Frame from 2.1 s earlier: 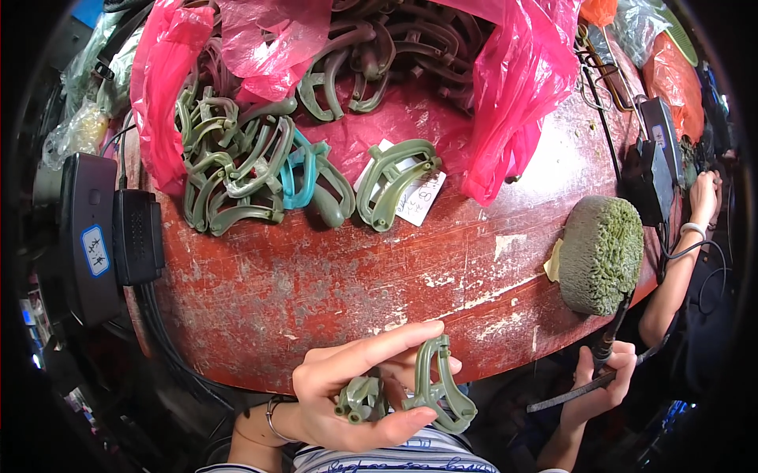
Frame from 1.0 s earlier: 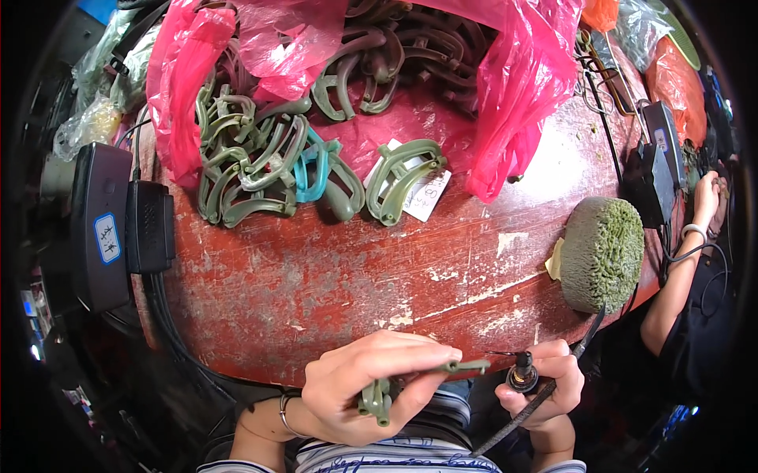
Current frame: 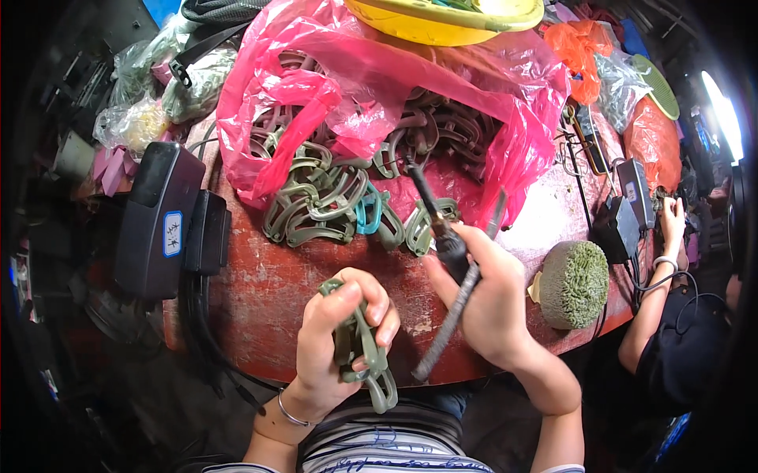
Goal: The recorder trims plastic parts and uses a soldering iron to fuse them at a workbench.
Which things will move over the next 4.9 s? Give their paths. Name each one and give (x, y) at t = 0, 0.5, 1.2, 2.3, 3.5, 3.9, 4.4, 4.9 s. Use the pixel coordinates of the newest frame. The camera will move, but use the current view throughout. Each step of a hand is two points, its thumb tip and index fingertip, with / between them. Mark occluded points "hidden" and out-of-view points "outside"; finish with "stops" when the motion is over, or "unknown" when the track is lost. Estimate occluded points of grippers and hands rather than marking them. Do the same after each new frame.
bunch of green plastic parts: (353, 337) (358, 339) (418, 337) (454, 340) (419, 361) (413, 361) (424, 365) (427, 381)
green curved plastic part: (425, 222) (465, 290) (469, 304) (471, 336) (475, 362) (468, 348) (475, 355) (477, 366)
black soldering iron: (443, 231) (468, 285) (506, 278) (554, 336) (530, 362) (601, 403) (597, 411) (596, 417)
slim metal trimming knife: (467, 287) (485, 328) (519, 327) (562, 352) (550, 387) (555, 387) (567, 393) (564, 398)
white paper slip: (447, 257) (455, 283) (473, 308) stops
left hand: (348, 280)/(373, 293) (390, 310)/(381, 309) (464, 321)/(459, 283) (462, 349)/(457, 327) (472, 359)/(463, 302) (462, 345)/(455, 304) (470, 349)/(473, 318) (470, 348)/(479, 326)
right hand: (430, 265)/(447, 235) (448, 316)/(472, 290) (487, 307)/(505, 280) (542, 353)/(525, 367) (473, 388)/(474, 362) (556, 388)/(538, 368) (556, 396)/(545, 375) (549, 405)/(541, 378)

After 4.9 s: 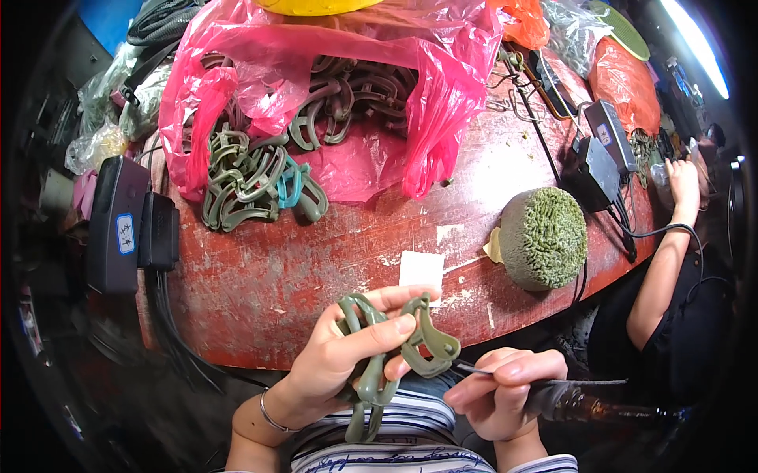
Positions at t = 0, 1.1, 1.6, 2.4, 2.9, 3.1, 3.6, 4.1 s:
bunch of green plastic parts: (368, 361) (365, 371) (371, 365) (341, 361) (344, 361) (354, 370) (365, 399) (329, 347)
green curved plastic part: (429, 342) (427, 351) (432, 351) (397, 349) (409, 352) (415, 338) (419, 337) (391, 329)
black soldering iron: (580, 404) (532, 347) (532, 341) (481, 331) (483, 330) (484, 332) (523, 346) (511, 280)
slim metal trimming knife: (535, 380) hidden hidden (499, 350) (491, 340) (486, 347) (508, 333) (517, 319)
left hand: (410, 320)/(429, 295) (438, 388)/(421, 296) (443, 402)/(415, 297) (412, 386)/(385, 293) (417, 378)/(390, 287) (420, 361)/(399, 290) (406, 364)/(418, 342) (372, 329)/(370, 309)
right hand: (512, 389)/(505, 355) (464, 349)/(458, 345) (485, 338)/(468, 352) (463, 346)/(484, 328) (480, 350)/(468, 340) (441, 351)/(449, 343) (460, 362)/(470, 325) (455, 307)/(455, 308)

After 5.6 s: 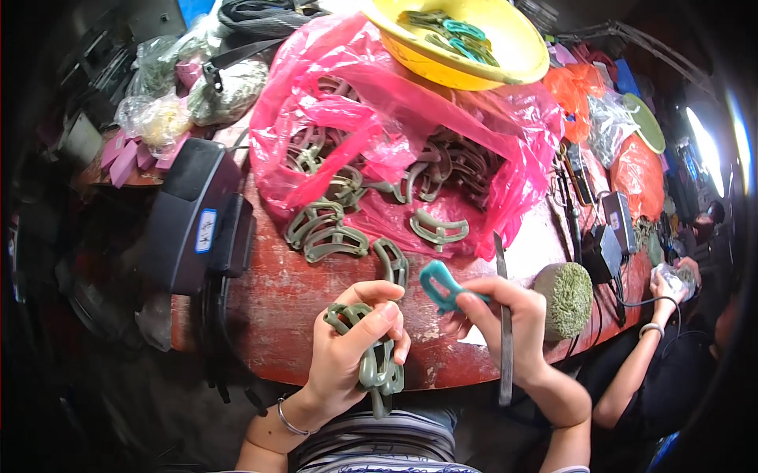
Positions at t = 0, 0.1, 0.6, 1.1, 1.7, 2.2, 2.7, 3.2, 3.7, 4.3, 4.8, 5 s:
bunch of green plastic parts: (373, 352) (388, 355) (422, 381) (424, 378) (427, 384) (436, 378) (435, 372) (437, 363) (428, 364) (439, 358) stops
teal curved plastic part: (443, 287) (455, 308) (481, 360) (477, 348) (480, 355) (489, 361) (482, 367) (482, 349) (470, 339) (474, 334) stops
black soldering iron: (573, 225) (573, 225) (573, 225) (573, 225) (573, 225) (573, 225) (573, 225) (573, 225) (586, 211) (590, 333) (579, 333) (578, 333)
slim metal trimming knife: (506, 319) (516, 337) (536, 345) (562, 360) (542, 385) (550, 388) (527, 389) (588, 306) (577, 247) (575, 378) (569, 373) (568, 374)
left hand: (391, 310)/(399, 299) (412, 319)/(419, 305) (458, 333)/(474, 339) (461, 339)/(472, 339) (468, 345)/(481, 346) (475, 360)/(479, 345) (485, 378)/(483, 345) (483, 362)/(477, 330) (456, 344)/(455, 315) (462, 338)/(452, 310) stops
right hand: (457, 302)/(455, 293) (467, 323)/(465, 311) (479, 357)/(483, 332) (596, 401)/(564, 325) (550, 405)/(527, 376) (562, 413)/(543, 384) (480, 413)/(500, 396) (596, 263)/(599, 256) (575, 231)/(584, 220) (553, 358)/(574, 361) (544, 356)/(565, 361) (545, 357)/(564, 364)

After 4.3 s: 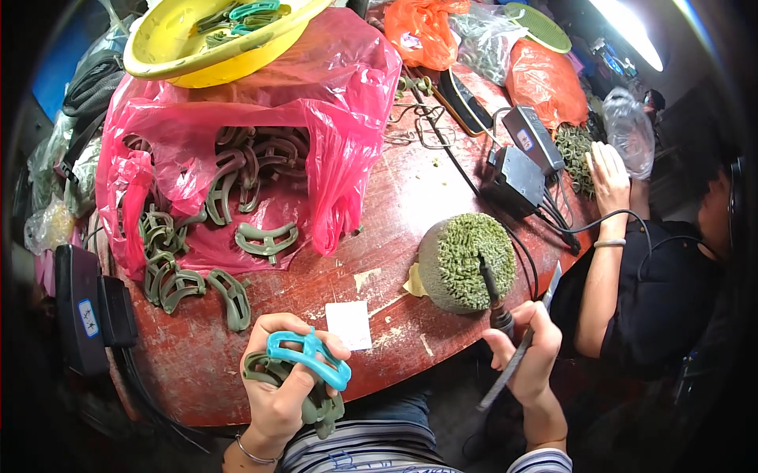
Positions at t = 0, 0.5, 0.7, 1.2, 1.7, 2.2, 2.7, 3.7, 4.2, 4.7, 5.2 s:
bunch of green plastic parts: (296, 384) (292, 383) (291, 382) (288, 385) (283, 378) (280, 375) stops
black soldering iron: (499, 311) (489, 310) (488, 309) (483, 314) (390, 385) stops
slim metal trimming knife: (521, 346) (514, 340) (514, 341) (511, 346) (440, 388) stops
right hand: (482, 331)/(514, 326) (473, 330)/(505, 327) (476, 329)/(505, 330) (474, 330)/(502, 334) (387, 410)/(416, 380) stops

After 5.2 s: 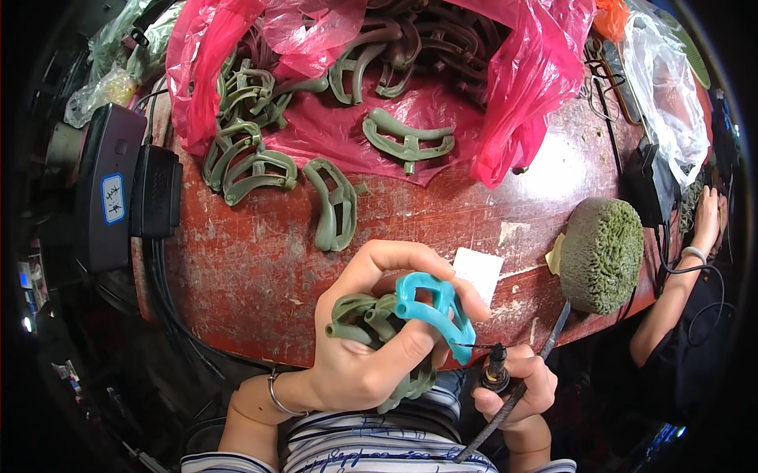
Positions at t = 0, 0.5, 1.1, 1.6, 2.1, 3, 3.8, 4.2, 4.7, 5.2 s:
bunch of green plastic parts: (374, 331) (375, 331) (378, 343) (376, 341) (372, 340) (365, 337) (370, 336) (374, 336) (389, 347) (384, 382)
teal curved plastic part: (436, 312) (437, 311) (444, 330) (445, 335) (446, 335) (439, 332) (443, 327) (447, 324) (465, 307) (457, 336)
black soldering iron: (495, 371) (542, 387) (546, 384) (504, 379) (501, 379) (501, 379) (509, 378) (514, 372) (539, 387) (566, 394)
slim metal trimming knife: (522, 385) (554, 401) (559, 405) (527, 388) (528, 388) (527, 385) (532, 384) (530, 388) (548, 397) (559, 397)
left hand: (447, 315)/(431, 266) (445, 313)/(434, 265) (452, 325)/(439, 284) (462, 334)/(437, 291) (467, 337)/(434, 292) (462, 336)/(429, 289) (459, 325)/(430, 279) (450, 322)/(431, 278) (450, 329)/(438, 311) (450, 362)/(440, 362)
right hand: (457, 392)/(498, 364) (515, 402)/(544, 382) (512, 394)/(544, 380) (464, 390)/(503, 364) (463, 389)/(501, 363) (467, 400)/(506, 366) (472, 391)/(505, 362) (476, 388)/(507, 364) (512, 411)/(527, 369) (509, 400)/(508, 377)

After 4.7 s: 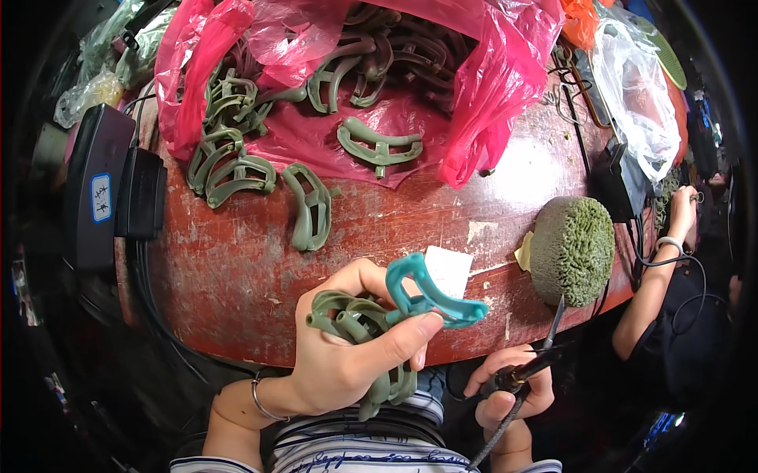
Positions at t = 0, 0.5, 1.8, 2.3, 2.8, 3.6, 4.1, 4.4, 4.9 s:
bunch of green plastic parts: (361, 337) (359, 370) (380, 418) (384, 419) (381, 412) (382, 397) (380, 392) (378, 392) (374, 393)
teal curved plastic part: (431, 297) (425, 322) (439, 365) (443, 368) (444, 372) (445, 364) (444, 361) stops
black soldering iron: (515, 376) (542, 379) (568, 448) (567, 442) (577, 428) (576, 436) (574, 428) (573, 434) (573, 422)
slim metal trimming knife: (526, 385) (535, 382) (537, 417) (547, 417) (558, 401) (550, 414) (551, 406) (552, 411) (551, 400)
left hand: (419, 318)/(407, 302) (420, 347)/(411, 349) (418, 383)/(440, 374) (422, 383)/(446, 374) (429, 392)/(433, 380) (433, 380)/(442, 374) (432, 379)/(419, 375) stops
right hand: (490, 400)/(503, 360) (485, 388)/(482, 366) (535, 428)/(526, 398) (546, 426)/(537, 396) (552, 413)/(542, 389) (542, 429)/(534, 400) (551, 414)/(539, 390) (545, 423)/(533, 395) (547, 406)/(536, 386)

